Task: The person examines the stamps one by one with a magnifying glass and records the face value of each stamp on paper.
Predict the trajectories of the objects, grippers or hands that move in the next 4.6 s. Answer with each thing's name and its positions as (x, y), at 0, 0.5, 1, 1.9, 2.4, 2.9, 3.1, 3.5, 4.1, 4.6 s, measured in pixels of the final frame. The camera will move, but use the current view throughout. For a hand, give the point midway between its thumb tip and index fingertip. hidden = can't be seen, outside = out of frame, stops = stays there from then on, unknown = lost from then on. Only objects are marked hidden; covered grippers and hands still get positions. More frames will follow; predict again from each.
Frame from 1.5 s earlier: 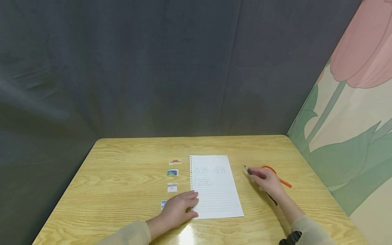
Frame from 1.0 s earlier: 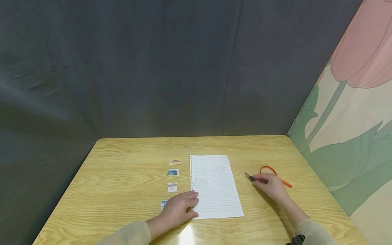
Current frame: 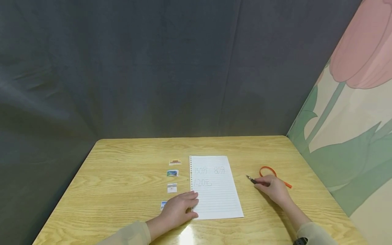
orange magnifying glass: (273, 176) (273, 176) (274, 177) (274, 177) (275, 177) (259, 169) (251, 169) (226, 168) (205, 166) (192, 161)
right hand: (260, 183) (274, 174) (281, 177) (282, 180) (283, 179) (268, 172) (259, 172) (235, 171) (213, 168) (200, 163)

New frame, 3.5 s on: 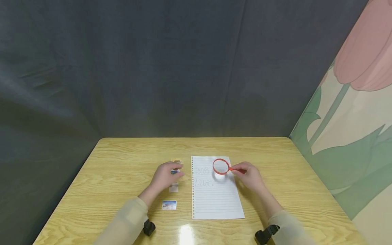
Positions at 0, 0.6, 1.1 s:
orange magnifying glass: (227, 169) (206, 166) (194, 161)
left hand: (188, 170) (180, 161) (178, 161)
right hand: (236, 171) (214, 168) (202, 163)

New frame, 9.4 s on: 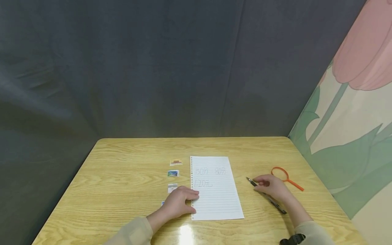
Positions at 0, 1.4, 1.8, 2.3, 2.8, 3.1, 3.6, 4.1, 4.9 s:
black and clear pen: (266, 195) (266, 192) (259, 185) (259, 185) (260, 167) (252, 170) (242, 174) (237, 174) (235, 175)
right hand: (258, 185) (260, 178) (256, 179) (253, 177) (248, 171) (240, 173) (230, 179) (227, 179) (226, 183)

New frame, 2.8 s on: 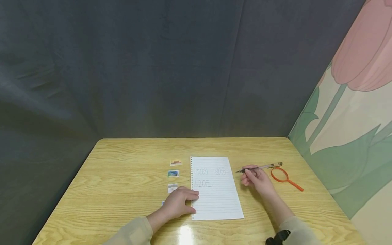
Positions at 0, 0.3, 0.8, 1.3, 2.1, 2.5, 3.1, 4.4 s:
black and clear pen: (260, 167) (251, 170) (242, 174) (237, 174) (235, 175) (241, 175) stops
right hand: (248, 171) (239, 173) (230, 179) (227, 179) (226, 183) (229, 181) (228, 183) (230, 179)

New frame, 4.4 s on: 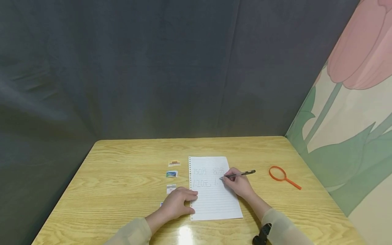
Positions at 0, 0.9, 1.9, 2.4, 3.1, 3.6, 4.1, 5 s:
black and clear pen: (238, 175) (238, 177) (242, 174) (242, 175) (245, 175) (244, 174) (250, 175) (246, 175)
right hand: (228, 179) (229, 182) (233, 179) (233, 180) (236, 180) (234, 179) (239, 178) (238, 179)

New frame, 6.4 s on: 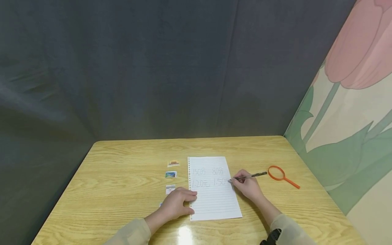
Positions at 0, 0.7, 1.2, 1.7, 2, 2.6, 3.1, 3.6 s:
black and clear pen: (248, 177) (249, 177) (247, 178) (250, 179) (251, 179) (253, 178) (246, 189) hidden

